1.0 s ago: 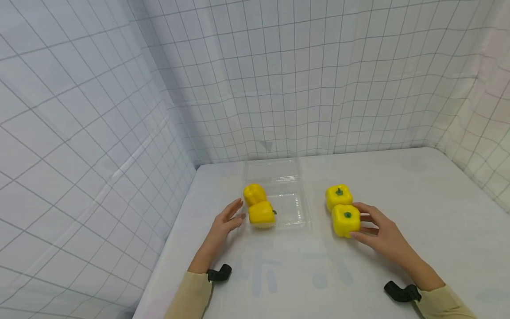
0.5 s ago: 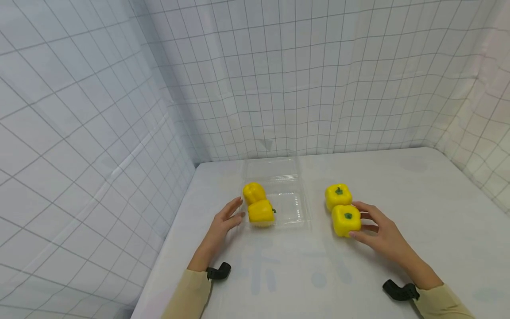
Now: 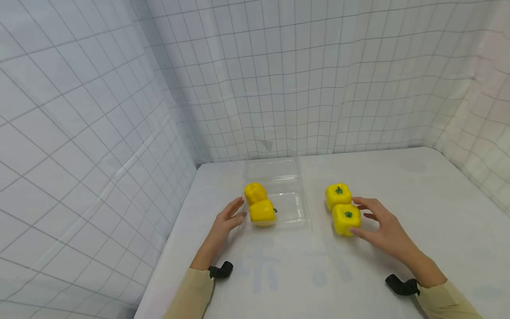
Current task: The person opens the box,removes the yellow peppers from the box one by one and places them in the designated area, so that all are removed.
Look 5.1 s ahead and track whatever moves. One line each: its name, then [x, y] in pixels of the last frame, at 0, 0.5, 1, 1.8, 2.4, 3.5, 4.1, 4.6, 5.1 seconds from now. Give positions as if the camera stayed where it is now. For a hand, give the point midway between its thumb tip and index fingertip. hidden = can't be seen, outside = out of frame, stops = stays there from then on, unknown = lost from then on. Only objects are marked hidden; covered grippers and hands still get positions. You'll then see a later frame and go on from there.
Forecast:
right hand: [343, 215] [336, 209] [323, 207] [295, 210] [274, 210] [257, 206] [255, 209] [256, 208] [259, 207]

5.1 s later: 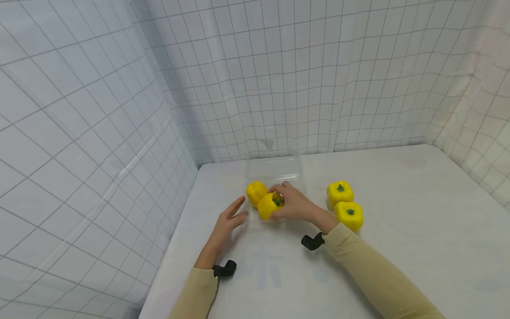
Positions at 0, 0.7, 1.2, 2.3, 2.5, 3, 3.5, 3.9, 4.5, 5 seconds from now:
yellow bell pepper: [270, 206] [274, 202] [279, 195] [299, 178] [306, 177] [323, 171] [341, 167] [356, 167] [367, 176] [369, 185]
right hand: [261, 206] [263, 203] [267, 195] [289, 178] [295, 176] [312, 171] [330, 167] [345, 166] [357, 175] [358, 185]

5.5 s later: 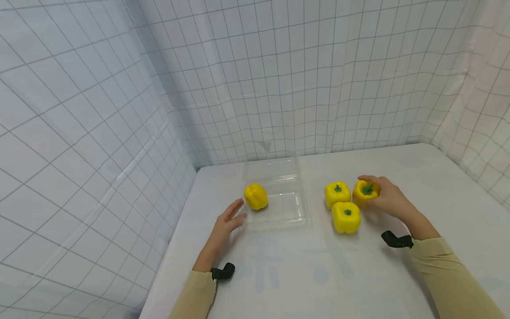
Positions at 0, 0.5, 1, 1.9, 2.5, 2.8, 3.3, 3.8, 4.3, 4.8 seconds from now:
right hand: [354, 191] [349, 193] [347, 192] [349, 190] [346, 181] [338, 178] [321, 179] [306, 181] [290, 186] [276, 189]

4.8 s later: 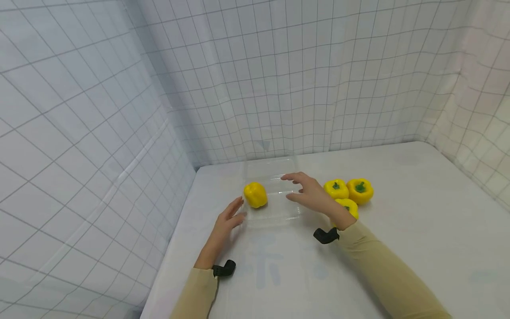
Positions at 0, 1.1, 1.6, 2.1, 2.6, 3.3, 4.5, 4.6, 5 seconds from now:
yellow bell pepper: [256, 195] [256, 195] [255, 197] [256, 198] [257, 198] [259, 192] [267, 180] [269, 180] [280, 177]
right hand: [276, 187] [249, 190] [248, 195] [249, 198] [250, 198] [252, 193] [257, 181] [259, 180] [271, 177]

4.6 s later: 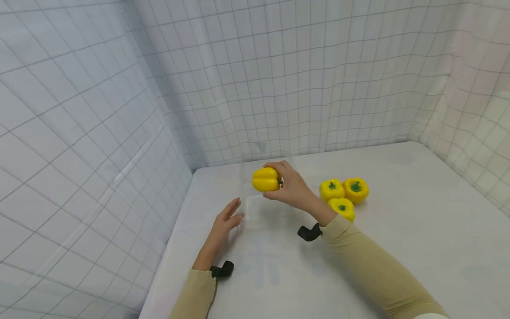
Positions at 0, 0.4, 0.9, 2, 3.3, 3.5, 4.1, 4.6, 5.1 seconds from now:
yellow bell pepper: [266, 180] [276, 177] [291, 178] [328, 184] [367, 194] [370, 197] [371, 206] [367, 214] [364, 212]
right hand: [256, 180] [268, 177] [280, 178] [314, 184] [353, 194] [356, 196] [356, 206] [352, 212] [349, 210]

